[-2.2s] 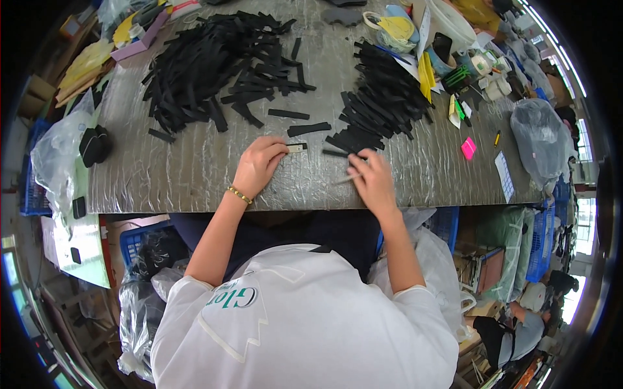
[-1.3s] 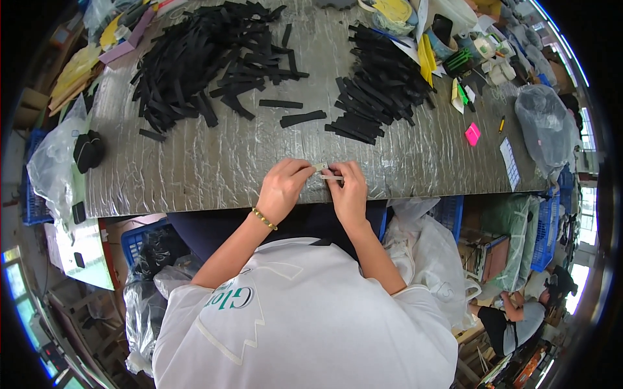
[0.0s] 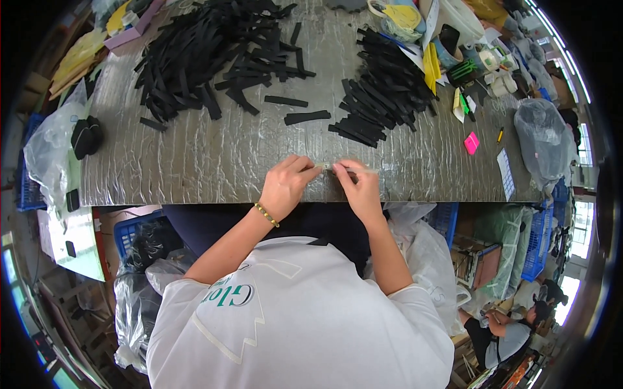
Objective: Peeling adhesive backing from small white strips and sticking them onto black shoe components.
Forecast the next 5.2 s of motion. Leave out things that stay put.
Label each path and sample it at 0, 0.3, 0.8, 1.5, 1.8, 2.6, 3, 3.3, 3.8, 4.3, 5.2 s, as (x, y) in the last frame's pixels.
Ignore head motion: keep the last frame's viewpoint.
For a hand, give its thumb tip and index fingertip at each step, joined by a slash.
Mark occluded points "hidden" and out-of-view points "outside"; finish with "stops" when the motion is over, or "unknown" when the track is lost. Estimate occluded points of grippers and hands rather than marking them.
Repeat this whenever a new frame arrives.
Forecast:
small beige template strip: (322, 166) (314, 168) (315, 166) (284, 149) (280, 144) (310, 168) (315, 171) (317, 171) (316, 172) (318, 171) (310, 171)
thin silver marking pen: (356, 170) (347, 170) (323, 168) (332, 161) (326, 117) (329, 172) (330, 182) (334, 180) (362, 169) (355, 171) (344, 173)
black fabric strip: (328, 167) (324, 165) (317, 163) (329, 151) hidden hidden hidden hidden hidden hidden hidden
black fabric strip: (308, 116) (308, 116) (308, 116) (308, 116) (309, 116) (314, 173) (325, 171) (326, 171) (324, 172) (326, 172) hidden
left hand: (306, 177)/(319, 170) (303, 172)/(318, 152) (303, 172)/(315, 154) (272, 159)/(271, 154) (267, 157)/(264, 152) (297, 176)/(298, 171) (298, 183)/(306, 176) (298, 184)/(311, 175) (300, 183)/(318, 174) (301, 184)/(319, 174) (303, 177)/(315, 153)
right hand: (335, 166)/(335, 166) (321, 169)/(320, 168) (324, 168)/(323, 160) (338, 161)/(342, 154) (330, 123)/(331, 110) (321, 176)/(328, 165) (322, 179)/(330, 174) (326, 177)/(331, 176) (342, 162)/(334, 165) (333, 169)/(332, 169) (318, 173)/(317, 173)

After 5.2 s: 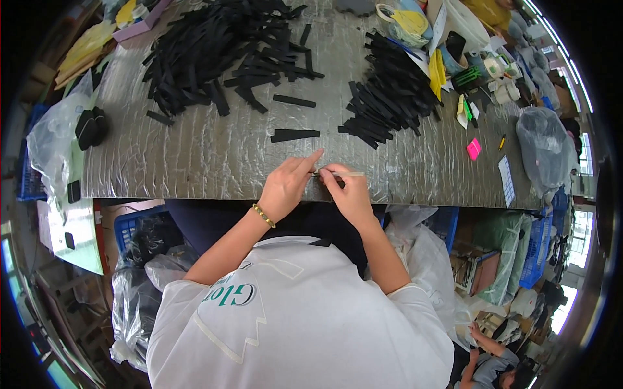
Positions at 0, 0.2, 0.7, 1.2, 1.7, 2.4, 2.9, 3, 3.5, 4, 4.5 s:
small beige template strip: (315, 171) (314, 170) (319, 167) (278, 141) (275, 139) (300, 151) (317, 170) stops
thin silver marking pen: (349, 174) (335, 173) (332, 169) (356, 154) (319, 139) (329, 158) (333, 178) (333, 180) (336, 184) (360, 171) (363, 170)
black fabric strip: hidden hidden (319, 172) (357, 136) hidden hidden hidden hidden hidden hidden hidden
black fabric strip: (294, 137) (294, 137) (294, 137) (294, 137) (294, 145) (310, 160) (328, 170) stops
left hand: (308, 177)/(321, 153) (308, 176)/(320, 152) (306, 174)/(309, 164) (266, 156)/(265, 149) (266, 158)/(263, 150) (286, 165)/(286, 157) (305, 178)/(308, 173) (304, 180)/(308, 174) (303, 181)/(316, 172) (305, 181)/(322, 173) (306, 180)/(323, 173)
right hand: (323, 174)/(322, 173) (321, 172)/(322, 171) (330, 174)/(328, 162) (351, 152)/(355, 139) (318, 150)/(318, 140) (327, 169)/(330, 160) (323, 179)/(329, 168) (325, 178)/(332, 170) (329, 178)/(335, 176) (375, 153)/(350, 159) (343, 164)/(337, 170)

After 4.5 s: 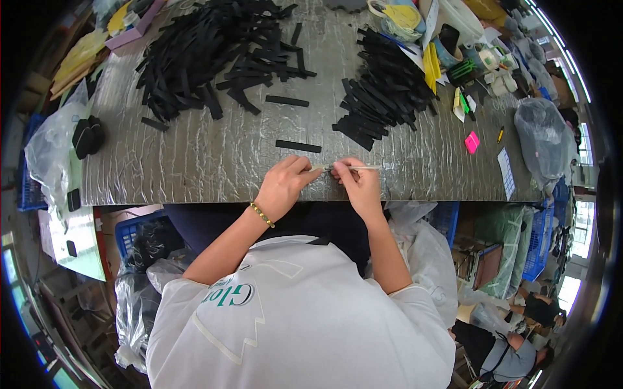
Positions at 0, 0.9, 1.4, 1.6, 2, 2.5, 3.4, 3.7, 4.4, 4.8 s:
small beige template strip: (318, 168) (316, 169) (313, 168) (316, 168) (309, 144) (310, 160) (315, 163) (316, 162) (319, 162) (311, 162)
thin silver marking pen: (360, 167) (351, 170) (322, 171) (329, 170) (328, 162) (342, 166) (368, 158) (353, 161) (351, 163) (339, 161)
black fabric strip: (326, 169) hidden hidden (319, 168) (304, 170) (349, 166) (354, 144) stops
black fabric strip: (298, 146) (298, 146) (298, 146) (298, 146) (312, 153) (323, 159) stops
left hand: (303, 180)/(319, 172) (303, 176)/(319, 159) (304, 172)/(316, 152) (304, 174)/(313, 159) (295, 153)/(298, 146) (296, 171)/(302, 165) (300, 175)/(314, 165) (301, 176)/(317, 166) (302, 173)/(317, 159) (302, 167)/(313, 143)
right hand: (340, 162)/(334, 169) (326, 170)/(325, 171) (321, 170)/(321, 169) (330, 171)/(329, 163) (325, 164)/(327, 153) (336, 168)/(344, 159) (354, 150)/(347, 154) (331, 159)/(329, 160) (329, 163)/(329, 162) (315, 164)/(314, 163)

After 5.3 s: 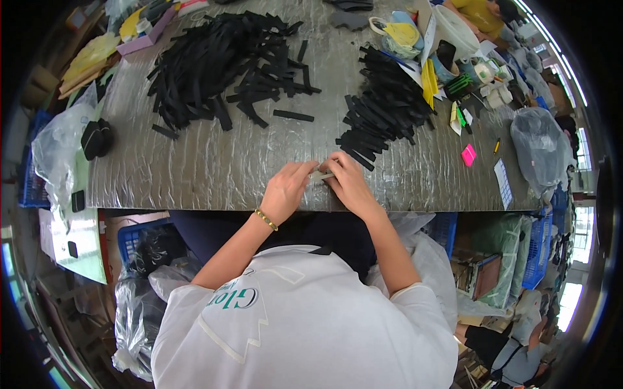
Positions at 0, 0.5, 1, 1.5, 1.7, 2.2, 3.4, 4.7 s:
small beige template strip: (317, 174) (295, 125) (310, 165) (317, 180) (318, 180) (318, 179) (321, 179) (278, 156)
thin silver marking pen: (327, 176) (336, 168) (351, 163) (330, 183) (331, 190) (334, 184) (353, 180) (333, 165)
black fabric strip: (320, 170) (322, 164) (351, 148) stops
black fabric strip: (294, 116) (294, 116) (313, 161) (323, 177) (326, 179) (324, 179) (327, 178) (323, 164)
left hand: (308, 180)/(316, 163) (284, 132)/(286, 125) (298, 172)/(301, 165) (301, 191)/(309, 180) (301, 192)/(311, 181) (304, 191)/(317, 181) (303, 188)/(319, 174) (266, 169)/(264, 163)
right hand: (328, 177)/(325, 169) (333, 173)/(335, 165) (343, 169)/(349, 158) (324, 185)/(329, 176) (324, 187)/(331, 181) (331, 183)/(333, 182) (329, 180)/(329, 179) (333, 171)/(338, 166)

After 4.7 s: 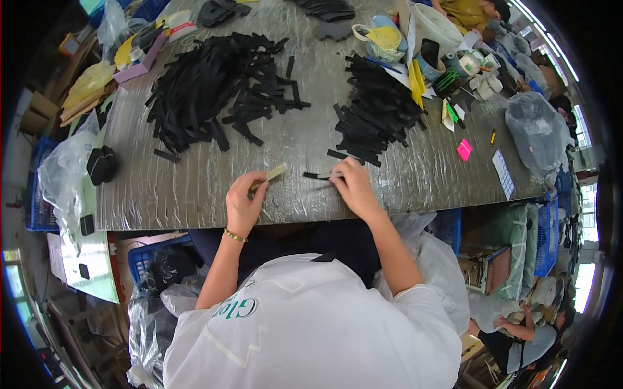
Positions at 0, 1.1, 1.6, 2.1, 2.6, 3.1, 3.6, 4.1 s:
small beige template strip: (275, 172) (267, 161) (270, 163) (321, 186) (321, 188) (327, 188) stops
thin silver marking pen: (330, 176) (311, 169) (319, 182) (332, 213) (336, 194) (338, 203) (374, 184) (361, 188)
black fabric strip: hidden hidden (308, 158) (327, 191) (334, 186) stops
left hand: (265, 185)/(263, 180) (261, 179)/(256, 172) (263, 181)/(258, 173) (309, 195)/(310, 189) (304, 204)/(314, 193) (310, 204)/(320, 193) (314, 204)/(326, 193) (314, 204)/(327, 193)
right hand: (331, 181)/(335, 176) (311, 156)/(300, 141) (321, 172)/(321, 167) (329, 202)/(332, 194) (329, 193)/(336, 186) (332, 196)/(338, 190) (359, 176)/(354, 179) (341, 186)/(341, 187)

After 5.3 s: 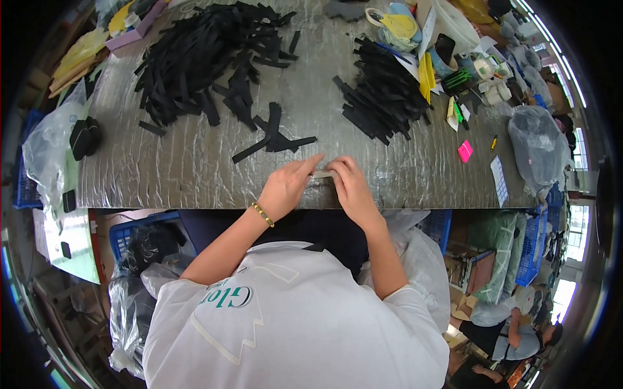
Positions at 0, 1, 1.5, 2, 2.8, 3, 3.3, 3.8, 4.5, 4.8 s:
small beige template strip: (318, 173) (283, 148) (313, 174) (320, 175) (322, 176) (321, 176) (322, 176) (322, 176) (316, 175) (317, 173)
thin silver marking pen: (327, 174) (312, 162) (326, 192) (332, 190) (359, 171) (358, 175) (357, 177) (357, 178) (322, 176) (329, 175)
black fabric strip: (299, 143) (301, 144) (327, 178) (329, 175) (329, 176) (328, 176) (329, 176) (329, 177) (325, 173) (323, 171)
left hand: (306, 179)/(320, 157) (272, 161)/(270, 154) (300, 182)/(304, 177) (304, 186)/(312, 178) (306, 187)/(319, 180) (306, 187)/(319, 179) (307, 187)/(319, 180) (305, 185)/(319, 177) (303, 179)/(319, 160) (305, 181)/(310, 170)
right hand: (329, 177)/(329, 171) (319, 149)/(318, 139) (323, 184)/(328, 178) (325, 183)/(332, 181) (366, 160)/(344, 167) (345, 168)/(337, 174) (335, 174)/(335, 175) (335, 177)/(333, 177) (327, 178)/(326, 172) (328, 179)/(326, 168)

